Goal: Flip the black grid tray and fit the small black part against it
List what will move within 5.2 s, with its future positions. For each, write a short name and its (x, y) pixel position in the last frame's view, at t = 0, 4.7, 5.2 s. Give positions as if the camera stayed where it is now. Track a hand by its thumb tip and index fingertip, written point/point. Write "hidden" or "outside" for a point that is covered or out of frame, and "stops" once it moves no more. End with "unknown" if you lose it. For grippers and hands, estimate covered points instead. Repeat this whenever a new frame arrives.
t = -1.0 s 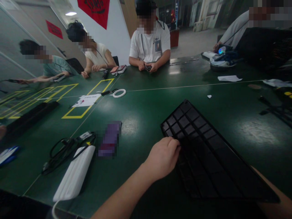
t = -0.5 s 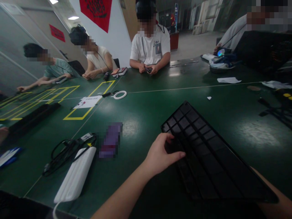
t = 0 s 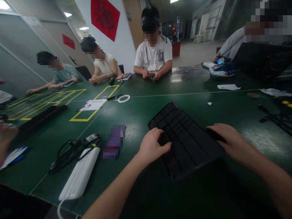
black grid tray: (183, 140) (206, 158) (209, 159)
left hand: (170, 143)/(165, 135) (173, 143)/(172, 142) (187, 159)/(179, 142)

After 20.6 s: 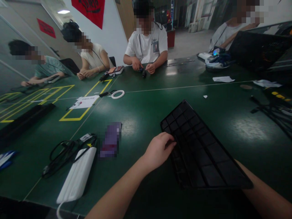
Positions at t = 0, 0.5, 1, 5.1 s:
black grid tray: (199, 150) (199, 150) (163, 115) (200, 151)
left hand: (174, 144)/(175, 144) (183, 152)/(175, 135) (156, 119)/(150, 114) (175, 145)/(181, 143)

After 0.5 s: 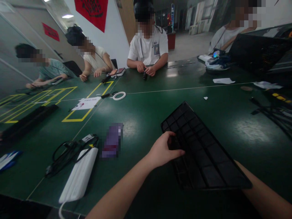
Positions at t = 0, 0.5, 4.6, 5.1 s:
black grid tray: (199, 151) (163, 117) (200, 152) (200, 152)
left hand: (183, 153)/(176, 136) (157, 121)/(151, 115) (176, 146)/(181, 144) (178, 148)/(174, 136)

